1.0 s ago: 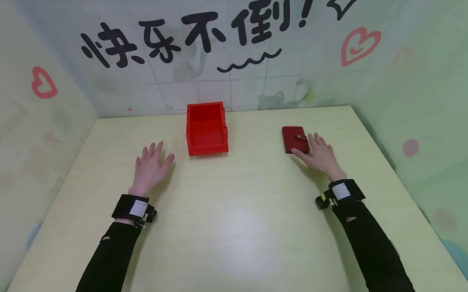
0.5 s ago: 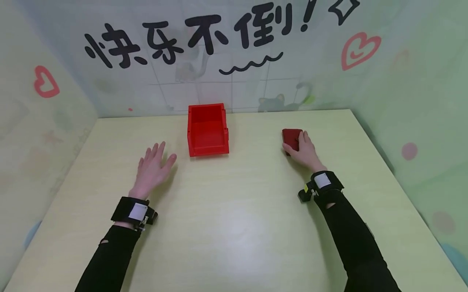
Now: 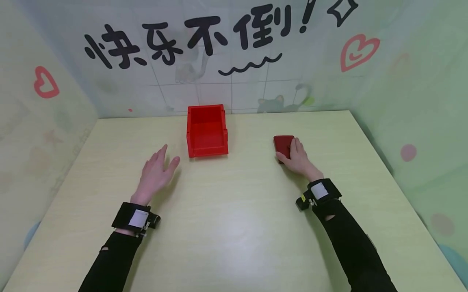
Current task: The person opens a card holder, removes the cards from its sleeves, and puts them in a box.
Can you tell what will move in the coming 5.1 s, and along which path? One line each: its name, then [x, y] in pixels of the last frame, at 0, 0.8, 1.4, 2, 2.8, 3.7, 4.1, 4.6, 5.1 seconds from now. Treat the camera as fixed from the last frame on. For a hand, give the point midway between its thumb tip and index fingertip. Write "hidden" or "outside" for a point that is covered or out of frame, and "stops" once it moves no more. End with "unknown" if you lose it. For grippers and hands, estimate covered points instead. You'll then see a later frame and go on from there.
dark red card holder: [285, 148] [271, 159] [254, 167] [238, 179] [239, 182] stops
left hand: [172, 151] [194, 159] [216, 169] [227, 180] [227, 182] [226, 182] [226, 175] [238, 175] [243, 176]
right hand: [282, 146] [270, 155] [254, 162] [238, 173] [239, 180] [242, 177] [252, 178] [262, 173] [254, 174]

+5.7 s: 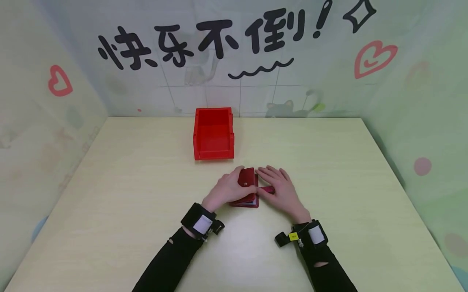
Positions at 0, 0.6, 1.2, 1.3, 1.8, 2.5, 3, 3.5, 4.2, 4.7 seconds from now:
dark red card holder: [245, 188] [245, 190] [234, 188] stops
black card: hidden [244, 189] [244, 189] [244, 189] [244, 189] [244, 189] [243, 189] [244, 190] [242, 190] [232, 189]
left hand: [247, 177] [232, 172] [214, 176] [213, 177] [209, 180] [230, 185] [232, 183] [234, 184] [234, 187] [227, 183]

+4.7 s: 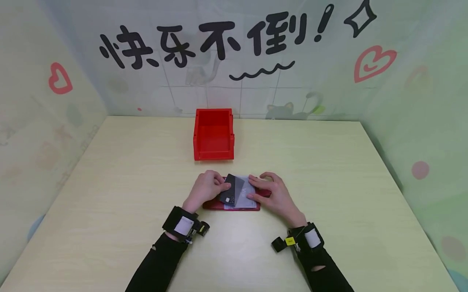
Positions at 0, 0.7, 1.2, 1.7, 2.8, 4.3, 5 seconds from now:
black card: [231, 191] [221, 184] [216, 155] [217, 138] [223, 142] stops
left hand: [225, 184] [215, 176] [209, 150] [211, 134] [220, 141] [228, 165] [236, 186]

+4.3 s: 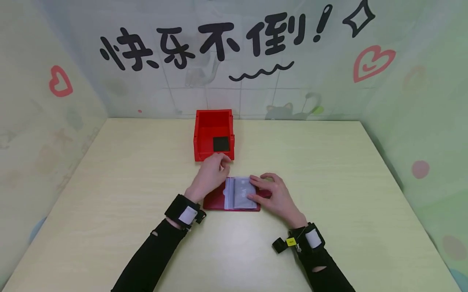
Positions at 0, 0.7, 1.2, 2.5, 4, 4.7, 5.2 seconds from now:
left hand: [228, 165] [236, 187] [233, 184] [216, 185] [232, 181] stops

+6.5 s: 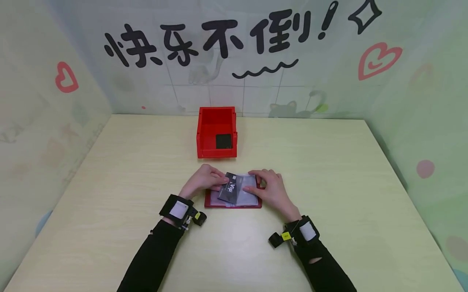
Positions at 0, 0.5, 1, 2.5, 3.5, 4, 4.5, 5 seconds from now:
black VIP card: [230, 188] [226, 186] [220, 175] [219, 134] [226, 142] stops
left hand: [225, 178] [221, 175] [214, 162] [214, 128] [221, 142] [222, 144] [226, 179] [230, 180]

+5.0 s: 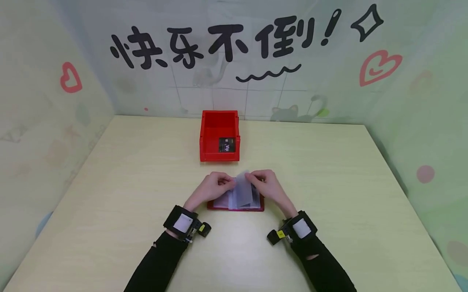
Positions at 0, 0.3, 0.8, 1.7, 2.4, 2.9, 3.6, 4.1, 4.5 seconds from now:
left hand: [232, 182] [235, 184] [233, 181] [219, 176] [236, 183] [237, 183] [239, 186] [238, 188] [234, 186]

